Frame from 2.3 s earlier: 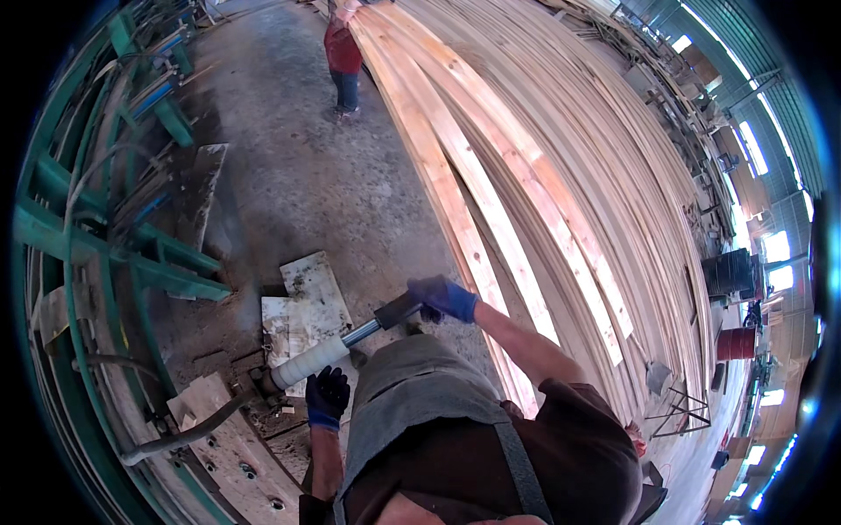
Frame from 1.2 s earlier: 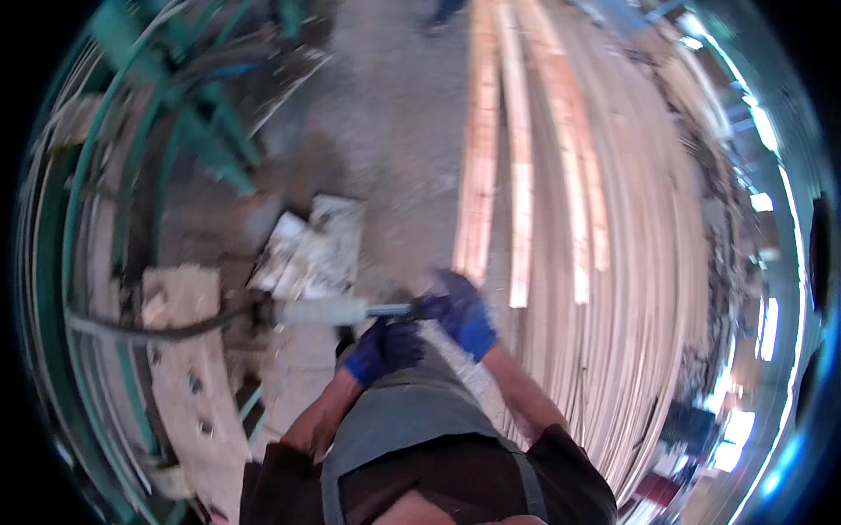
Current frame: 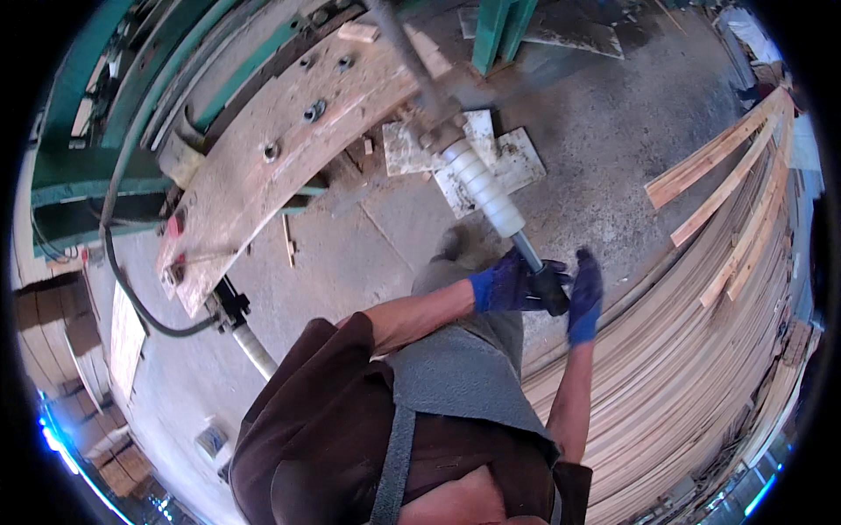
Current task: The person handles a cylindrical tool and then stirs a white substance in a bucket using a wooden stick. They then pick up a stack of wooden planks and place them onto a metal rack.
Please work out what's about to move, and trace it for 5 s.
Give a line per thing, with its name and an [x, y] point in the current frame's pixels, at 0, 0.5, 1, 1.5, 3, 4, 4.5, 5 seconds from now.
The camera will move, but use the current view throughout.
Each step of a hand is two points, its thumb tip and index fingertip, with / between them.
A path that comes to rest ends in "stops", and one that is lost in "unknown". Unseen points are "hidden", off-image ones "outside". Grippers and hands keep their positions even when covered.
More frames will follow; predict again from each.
black cylindrical threaded sleeve: [551, 290] [545, 275] [543, 274] [531, 275] [535, 273] [539, 274] [546, 278] [540, 269]
left hand: [526, 243]/[558, 269] [461, 257]/[501, 277] [500, 259]/[548, 262] [480, 250]/[526, 256] [399, 275]/[468, 280] [450, 273]/[518, 288] [483, 262]/[537, 270] [497, 242]/[541, 249]
right hand: [583, 266]/[590, 251] [579, 250]/[585, 233] [562, 288]/[576, 256] [539, 291]/[553, 256] [574, 286]/[587, 262] [570, 277]/[568, 256] [576, 265]/[587, 242] [601, 247]/[617, 229]

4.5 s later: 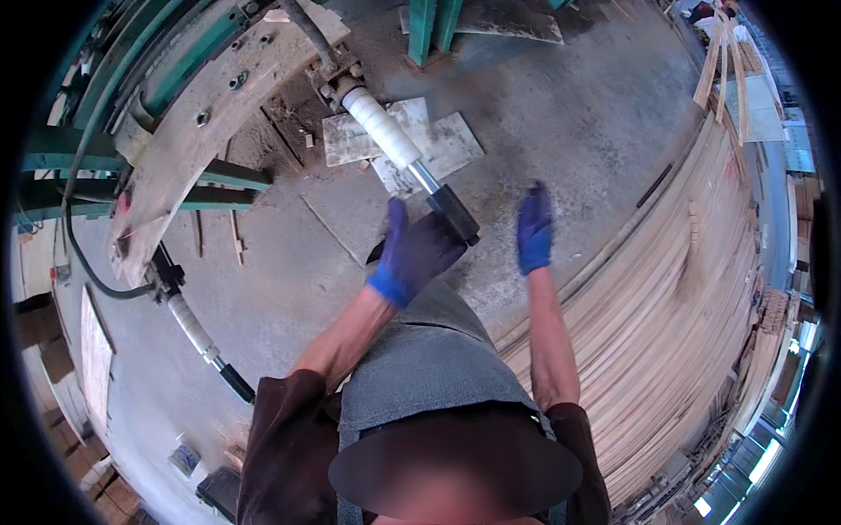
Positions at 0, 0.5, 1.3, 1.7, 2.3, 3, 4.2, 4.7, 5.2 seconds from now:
metal hex nut: [202, 118] [202, 118] [202, 118] [309, 154] [503, 240] [470, 240] [471, 248] [508, 269] [528, 281]
left hand: [384, 202]/[447, 212] [403, 187]/[455, 197] [283, 216]/[305, 207] [275, 259]/[292, 249] [371, 226]/[389, 225] [391, 236]/[402, 244] [404, 218]/[431, 238] [390, 211]/[433, 228] [370, 288]/[381, 293]
right hand: [495, 208]/[505, 186] [520, 188]/[537, 170] [244, 137]/[230, 117] [212, 129]/[207, 125] [503, 241]/[504, 226] [470, 249]/[481, 231] [488, 238]/[495, 220] [510, 252]/[511, 241] [481, 332]/[477, 333]

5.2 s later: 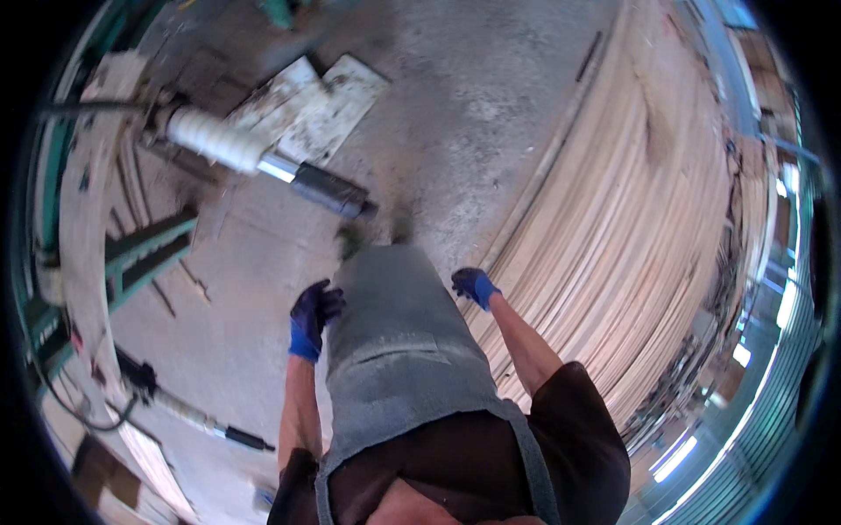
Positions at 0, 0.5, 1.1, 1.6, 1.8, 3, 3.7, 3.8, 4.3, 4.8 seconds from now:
metal hex nut: [487, 200] [505, 200] [505, 199] [497, 201] [497, 200] [402, 230] [376, 211] [377, 210] [383, 208] [386, 207]
left hand: [314, 286]/[328, 285] [365, 265]/[354, 258] [388, 243]/[368, 238] [374, 245]/[359, 239] [370, 243]/[356, 240] [357, 260]/[368, 246] [316, 302]/[330, 291] [317, 285]/[334, 274] [313, 191]/[378, 185] [317, 196]/[375, 187]
right hand: [453, 277]/[450, 278] [509, 254]/[510, 258] [499, 211]/[506, 209] [495, 213]/[501, 211] [492, 209]/[499, 209] [395, 231]/[400, 201] [376, 212]/[378, 183] [379, 213]/[380, 185] [393, 212]/[395, 180] [395, 210]/[399, 185]

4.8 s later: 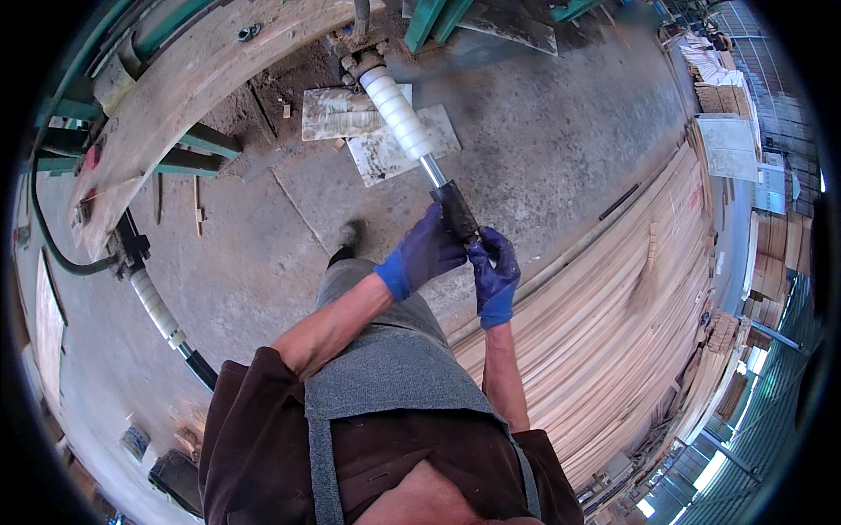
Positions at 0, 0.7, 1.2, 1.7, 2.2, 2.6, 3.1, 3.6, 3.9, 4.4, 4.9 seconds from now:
left hand: [435, 205]/[469, 224] [436, 200]/[473, 219] [435, 204]/[472, 221] [420, 214]/[453, 231] [409, 208]/[446, 225] [406, 206]/[439, 224] [386, 212]/[418, 226] [379, 210]/[412, 224] [381, 213]/[413, 228] [352, 187]/[418, 208] [383, 171]/[442, 185]
right hand: [473, 247]/[484, 232] [480, 241]/[479, 227] [481, 243]/[488, 232] [484, 240]/[487, 225] [494, 227]/[506, 210] [498, 224]/[507, 206] [503, 225]/[516, 209] [514, 223]/[529, 207] [489, 229]/[493, 209] [509, 193]/[521, 177] [497, 206]/[506, 186]

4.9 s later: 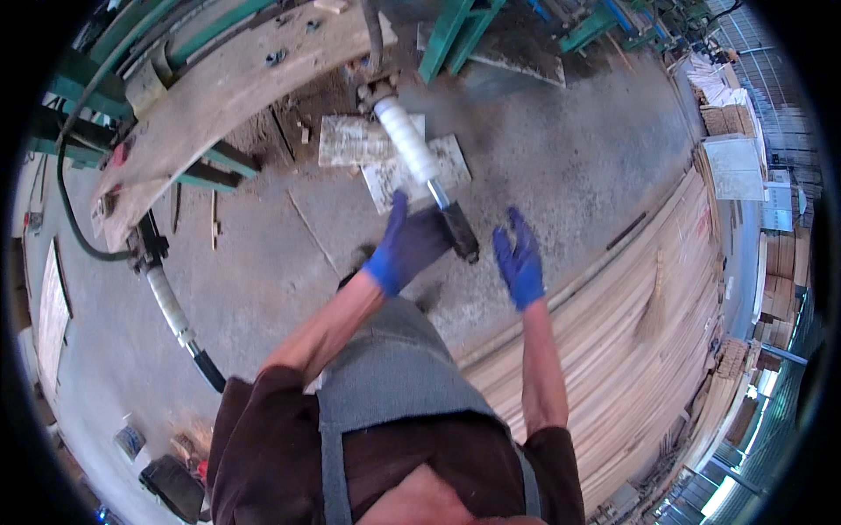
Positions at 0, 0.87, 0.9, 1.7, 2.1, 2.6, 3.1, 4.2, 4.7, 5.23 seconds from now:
left hand: [396, 193]/[450, 210] [314, 204]/[360, 214] [316, 203]/[356, 211] [351, 235]/[378, 245] [405, 203]/[445, 219] [369, 206]/[407, 220] [334, 201]/[386, 226] [339, 284]/[350, 293] [522, 189]/[520, 202] [642, 128]/[640, 135]
right hand: [500, 232]/[510, 213] [499, 248]/[517, 228] [506, 244]/[523, 226] [511, 239]/[526, 223] [453, 241]/[469, 214] [465, 237]/[473, 212] [520, 241]/[534, 231] [539, 279]/[536, 270] [601, 269]/[598, 271] [665, 236]/[661, 235]

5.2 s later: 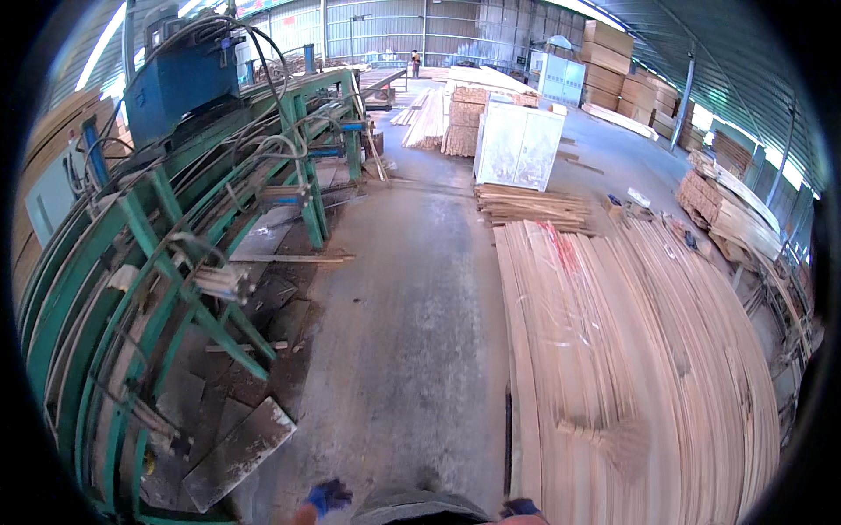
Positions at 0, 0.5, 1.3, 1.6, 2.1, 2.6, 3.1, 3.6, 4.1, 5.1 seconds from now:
wooden stirring stick: hidden hidden hidden hidden hidden [367, 129] [367, 129] [367, 129] [376, 131] [386, 115]
left hand: [327, 479]/[339, 481] [352, 355]/[360, 362] [410, 218]/[413, 219] [413, 139]/[415, 144] [420, 124]/[421, 127] [420, 98]/[422, 101] [402, 98]/[403, 101] [378, 114]/[375, 116] [381, 126]/[380, 128] [402, 121]/[403, 123]
right hand: [508, 499]/[501, 504] [496, 359]/[489, 365] [484, 199]/[482, 201] [489, 197]/[486, 199] [456, 136]/[455, 138] [460, 140]/[459, 141] [427, 118]/[427, 119] [417, 121]/[418, 123] [394, 114]/[396, 116] [386, 110]/[388, 112]

